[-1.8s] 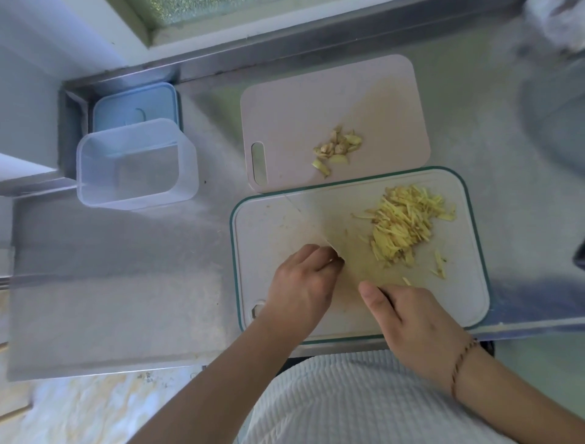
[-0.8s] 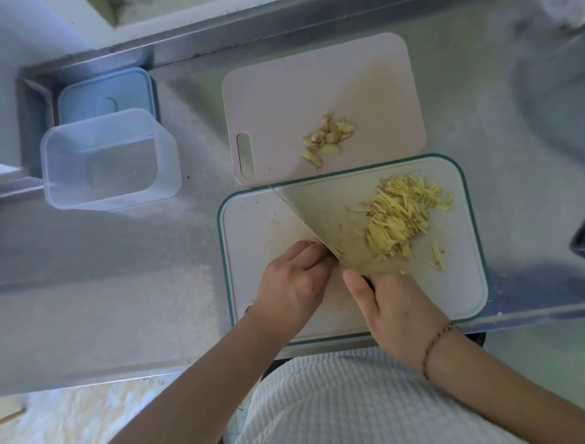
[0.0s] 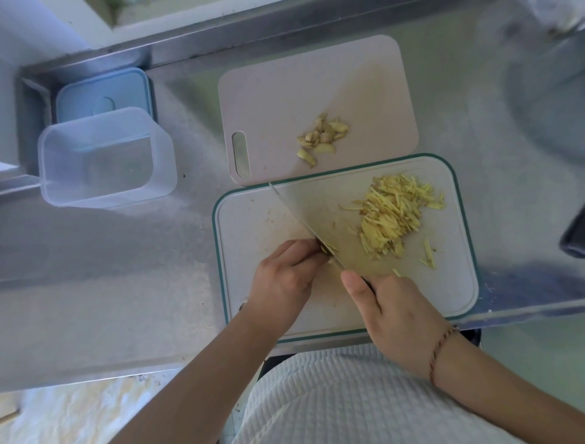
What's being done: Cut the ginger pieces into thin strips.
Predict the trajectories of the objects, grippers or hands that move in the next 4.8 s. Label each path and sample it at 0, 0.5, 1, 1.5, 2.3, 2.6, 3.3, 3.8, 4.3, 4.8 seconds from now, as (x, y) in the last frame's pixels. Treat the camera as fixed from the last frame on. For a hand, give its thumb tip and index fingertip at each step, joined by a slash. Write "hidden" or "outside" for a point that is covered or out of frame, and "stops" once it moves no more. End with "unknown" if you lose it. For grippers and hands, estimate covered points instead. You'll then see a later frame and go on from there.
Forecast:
cleaver with black handle: (320, 240) (307, 224) (312, 231) (333, 229) (308, 226) (320, 239) (321, 238) (309, 229) (333, 277) (388, 250)
left hand: (306, 259)/(325, 254) (302, 258)/(324, 255) (300, 258)/(325, 252) (301, 257)/(320, 257) (298, 259)/(320, 257) (298, 261)/(317, 259) (303, 256)/(318, 258) (309, 257)/(321, 258) (278, 269)/(293, 272) (357, 266)/(342, 274)
right hand: (347, 276)/(379, 317) (334, 253)/(361, 294) (339, 261)/(367, 302) (357, 248)/(388, 292) (330, 246)/(365, 288) (348, 266)/(380, 304) (348, 268)/(379, 307) (328, 254)/(356, 296) (368, 309)/(396, 345) (422, 287)/(440, 330)

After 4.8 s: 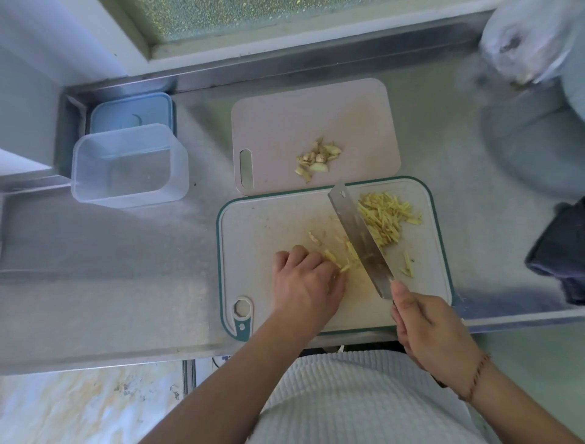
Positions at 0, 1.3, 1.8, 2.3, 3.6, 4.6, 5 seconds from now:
cleaver with black handle: (367, 254) (356, 261) (357, 265) (358, 264) (430, 232) (416, 235) (394, 250)
left hand: (342, 271)/(330, 279) (302, 259)/(294, 275) (314, 260)/(313, 254) (311, 266)/(309, 265) (325, 192)/(322, 203) (340, 273)/(326, 243) (316, 270)/(292, 244)
right hand: (393, 284)/(411, 327) (384, 290)/(404, 329) (386, 298)/(403, 336) (390, 298)/(409, 338) (464, 268)/(475, 317) (447, 265)/(458, 297) (440, 296)/(446, 289)

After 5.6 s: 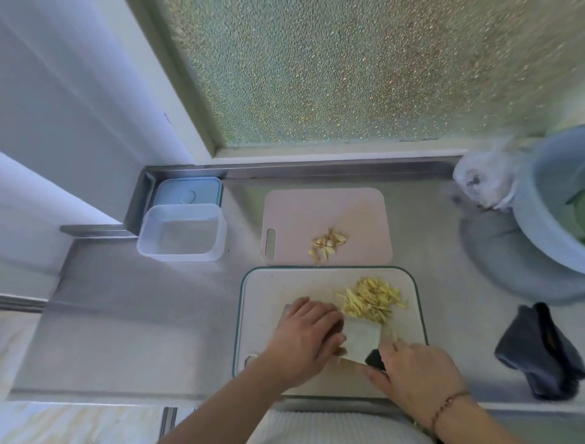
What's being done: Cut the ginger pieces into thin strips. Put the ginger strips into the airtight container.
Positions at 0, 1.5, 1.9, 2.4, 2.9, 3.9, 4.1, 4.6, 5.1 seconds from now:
cleaver with black handle: (355, 339) (373, 222) stops
clear plastic container: (183, 233) (183, 233) (183, 233) (183, 233) (183, 233) (184, 234) (184, 246) (311, 434) outside
left hand: (341, 333)/(341, 318) (145, 243)/(133, 229) (271, 377)/(261, 344) (274, 425)/(265, 379) (278, 422)/(265, 392) (150, 251)/(153, 255) (147, 261)/(145, 264) outside/(260, 415) outside/(289, 439)
right hand: (356, 366)/(374, 335) (297, 219)/(301, 223) (367, 310)/(370, 309) (427, 354)/(431, 361) (430, 364)/(435, 373) (211, 237)/(225, 251) (227, 257)/(231, 263) outside (448, 386)/(432, 374)

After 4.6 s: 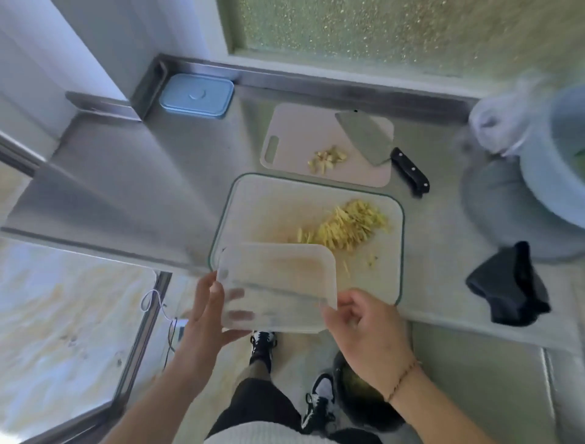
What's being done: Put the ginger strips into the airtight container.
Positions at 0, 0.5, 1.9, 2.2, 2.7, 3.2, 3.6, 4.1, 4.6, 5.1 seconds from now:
pile of ginger strips: (349, 226) (349, 226) (317, 286) (302, 336) (313, 333) (308, 331) (306, 335) (303, 331) (290, 347) (303, 331)
clear plastic container: (277, 287) (298, 358) (316, 341) (317, 345) (319, 340) (320, 343) (314, 342) (308, 338) (298, 340) (308, 337)
left hand: (217, 283)/(232, 270) (252, 343)/(255, 318) (269, 327)/(273, 304) (270, 328)/(273, 303) (274, 328)/(275, 304) (274, 329)/(276, 304) (271, 329)/(272, 303) (262, 328)/(265, 304) (255, 324)/(259, 301) (262, 326)/(268, 305)
right hand: (320, 309)/(328, 310) (415, 275)/(403, 270) (311, 271)/(302, 272) (298, 324)/(291, 322) (351, 283)/(351, 251) (331, 358)/(313, 341) (321, 332)/(309, 307) (301, 236)/(299, 213) (294, 342)/(274, 326) (320, 300)/(307, 261)

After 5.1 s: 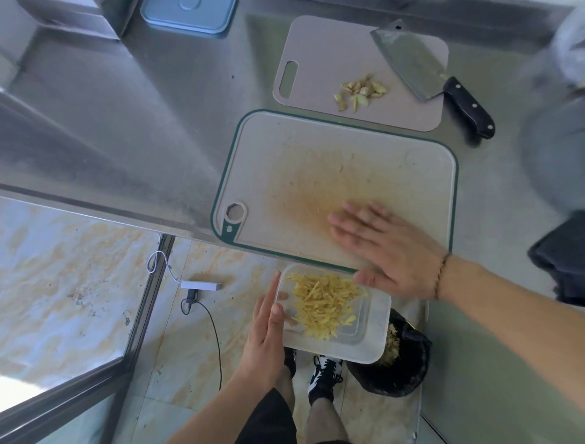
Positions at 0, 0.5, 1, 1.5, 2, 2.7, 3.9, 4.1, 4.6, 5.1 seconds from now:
pile of ginger strips: (324, 304) (358, 310) (342, 317) (351, 314) (347, 315) (370, 372) (159, 56) (168, 48) (167, 53) (167, 53)
clear plastic container: (333, 313) (366, 322) (355, 322) (358, 320) (354, 319) (366, 376) (158, 63) (168, 56) (168, 68) (168, 68)
left hand: (279, 300)/(283, 273) (313, 307)/(312, 275) (305, 306)/(302, 276) (306, 308)/(304, 277) (308, 309)/(303, 278) (306, 358)/(310, 321) (103, 60)/(116, 59) (120, 46)/(117, 43) outside outside/(147, 2)
right hand: (349, 270)/(333, 222) (395, 189)/(396, 150) (363, 325)/(335, 299) (364, 273)/(352, 252) (383, 322)/(362, 311) (419, 375)/(421, 316) (208, 67)/(191, 75) (214, 56)/(208, 75) outside (225, 15)/(230, 1)

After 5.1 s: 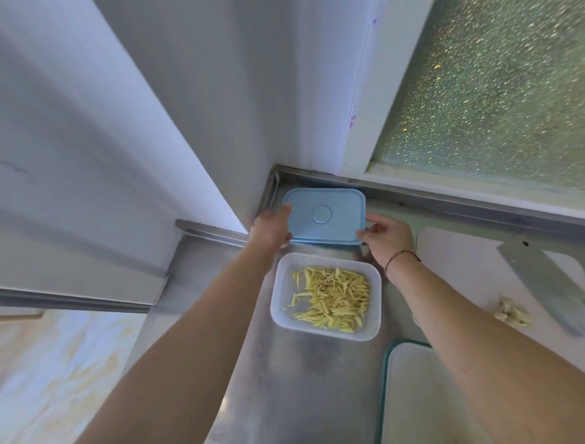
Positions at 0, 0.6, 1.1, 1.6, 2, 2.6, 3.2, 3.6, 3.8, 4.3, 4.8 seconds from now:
clear plastic container: (326, 297) (326, 297) (326, 297) (326, 297) (325, 336) (328, 339) (330, 343) (331, 347) (331, 343) (330, 339) (332, 330)
light blue container lid: (323, 215) (333, 275) (329, 293) (329, 296) (328, 296) (329, 300) (332, 308) (333, 312) (332, 306) (331, 302) (329, 294)
left hand: (283, 202)/(282, 215) (305, 294)/(283, 265) (306, 321)/(279, 280) (286, 264)/(285, 257) (283, 253)/(282, 270) (281, 262)/(281, 273) (278, 321)/(264, 351) (279, 324)/(266, 348) (281, 322)/(267, 360) (277, 306)/(272, 335) (319, 286)/(299, 262)
right hand: (357, 233)/(360, 218) (380, 307)/(382, 272) (362, 330)/(377, 293) (373, 324)/(383, 292) (380, 263)/(383, 295) (378, 267)/(379, 291) (374, 340)/(384, 373) (375, 354)/(376, 379) (383, 352)/(376, 369) (390, 308)/(397, 337) (369, 265)/(360, 247)

